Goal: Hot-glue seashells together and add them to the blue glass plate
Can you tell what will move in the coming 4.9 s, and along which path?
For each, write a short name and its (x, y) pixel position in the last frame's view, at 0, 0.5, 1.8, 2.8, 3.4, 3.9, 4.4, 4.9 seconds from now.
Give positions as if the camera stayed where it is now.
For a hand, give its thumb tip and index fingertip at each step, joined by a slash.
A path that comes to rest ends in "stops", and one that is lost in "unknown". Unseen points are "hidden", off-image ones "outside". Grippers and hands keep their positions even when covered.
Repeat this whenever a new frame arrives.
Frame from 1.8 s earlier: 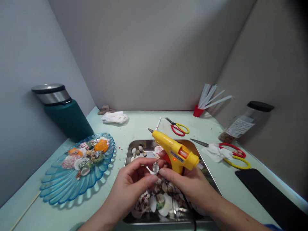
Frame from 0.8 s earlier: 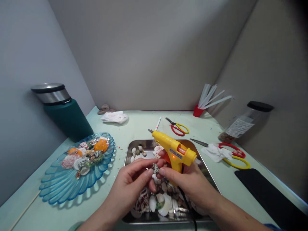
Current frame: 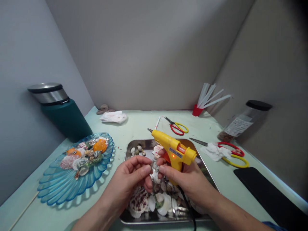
yellow hot glue gun: (175, 150) (174, 151) (172, 149) (173, 171) (167, 179) (166, 179) (165, 179) (167, 180)
small metal clip with shell: (154, 168) (155, 168) (156, 167) (139, 161) (140, 160) (140, 161) (140, 161) (138, 159)
left hand: (152, 166)/(151, 165) (153, 167)/(151, 170) (154, 171)/(156, 171) (139, 158)/(136, 160) (138, 160)/(136, 160) (140, 161)/(137, 162) (139, 160)/(137, 162) (139, 159)/(136, 161)
right hand: (159, 166)/(159, 162) (159, 167)/(159, 164) (159, 167)/(161, 163) (167, 178)/(168, 177) (168, 182)/(160, 176) unknown

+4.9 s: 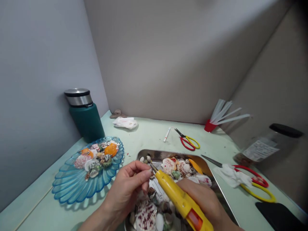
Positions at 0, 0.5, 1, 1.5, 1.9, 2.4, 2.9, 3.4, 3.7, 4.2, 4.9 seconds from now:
right hand: (180, 201)/(177, 201) (180, 204)/(176, 201) (179, 205)/(176, 199) (181, 211)/(176, 201) (181, 203)/(177, 196) (181, 209)/(177, 203) (180, 211)/(176, 202) (179, 211)/(177, 203) (178, 211)/(176, 202) (178, 209)/(178, 204) (178, 206)/(176, 201)

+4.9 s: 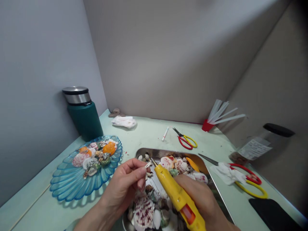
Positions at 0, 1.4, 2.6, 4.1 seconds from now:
yellow hot glue gun: (176, 192) (176, 196) (199, 174) (195, 170)
small metal clip with shell: (148, 166) (148, 166) (181, 184) (167, 178)
left hand: (147, 167)/(145, 170) (148, 168)/(146, 170) (183, 185)/(178, 190) (167, 175)/(169, 171)
right hand: (175, 202)/(173, 197) (174, 199)/(173, 198) (183, 181)/(179, 184) (181, 177)/(180, 181)

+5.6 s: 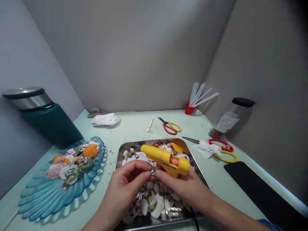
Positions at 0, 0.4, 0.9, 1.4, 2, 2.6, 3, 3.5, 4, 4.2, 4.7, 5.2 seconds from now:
yellow hot glue gun: (167, 160) (171, 156) (168, 160) (169, 160) (168, 163) (168, 162) (168, 162) (168, 162) (172, 159) (172, 153) (173, 149) (173, 151)
small metal clip with shell: (153, 172) (153, 169) (152, 171) (152, 172) (152, 170) (152, 170) (152, 171) (151, 170) (151, 170) (150, 170) (150, 169) (141, 171)
left hand: (151, 173)/(152, 171) (149, 170)/(149, 166) (150, 172)/(152, 168) (151, 174)/(149, 168) (150, 170)/(150, 163) (154, 177)/(151, 163) (154, 177)/(151, 164) (155, 178)/(151, 161) (153, 175)/(148, 160) (153, 176)/(148, 163) (152, 175)/(149, 164) (142, 174)/(140, 167)
right hand: (157, 171)/(155, 172) (158, 167)/(156, 165) (158, 170)/(155, 166) (158, 171)/(155, 167) (158, 174)/(157, 171) (158, 173)/(158, 171) (158, 174)/(160, 173) (158, 174)/(158, 171) (159, 168)/(157, 163) (159, 162)/(158, 159) (163, 155)/(161, 156) (160, 159)/(159, 157)

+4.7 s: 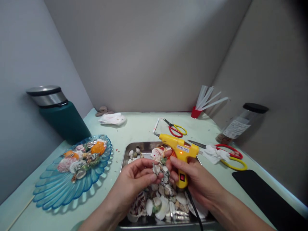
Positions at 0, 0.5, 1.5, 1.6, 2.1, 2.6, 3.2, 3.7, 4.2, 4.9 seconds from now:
small metal clip with shell: (157, 170) (148, 171) (84, 159) (89, 159) hidden hidden hidden hidden hidden hidden
left hand: (159, 176)/(156, 165) (150, 174)/(147, 167) (84, 162)/(82, 166) (91, 162)/(81, 175) (142, 189)/(149, 188) (150, 177)/(151, 180) (133, 183)/(130, 190) (132, 197)/(139, 203) (140, 202)/(144, 201) (149, 189)/(150, 196)
right hand: (171, 157)/(168, 158) (168, 161)/(166, 159) (165, 166)/(164, 161) (165, 166)/(164, 161) (168, 166)/(167, 160) stops

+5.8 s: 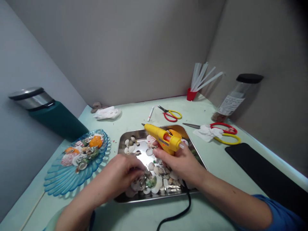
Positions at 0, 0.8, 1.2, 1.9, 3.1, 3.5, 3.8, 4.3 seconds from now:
yellow hot glue gun: (164, 139) (163, 139) (166, 138) hidden (164, 139) (165, 138) (169, 136) (177, 131)
purple-speckled white scallop shell: (137, 183) (137, 183) (137, 183) (137, 183) (137, 179) (131, 171) (133, 161) (142, 149)
left hand: (144, 170)/(147, 175) (141, 159)/(147, 158) (143, 162)/(143, 167) (139, 165)/(140, 170) (135, 178)/(138, 178) (130, 172)/(137, 175) (128, 164)/(136, 167) (139, 153)/(142, 150)

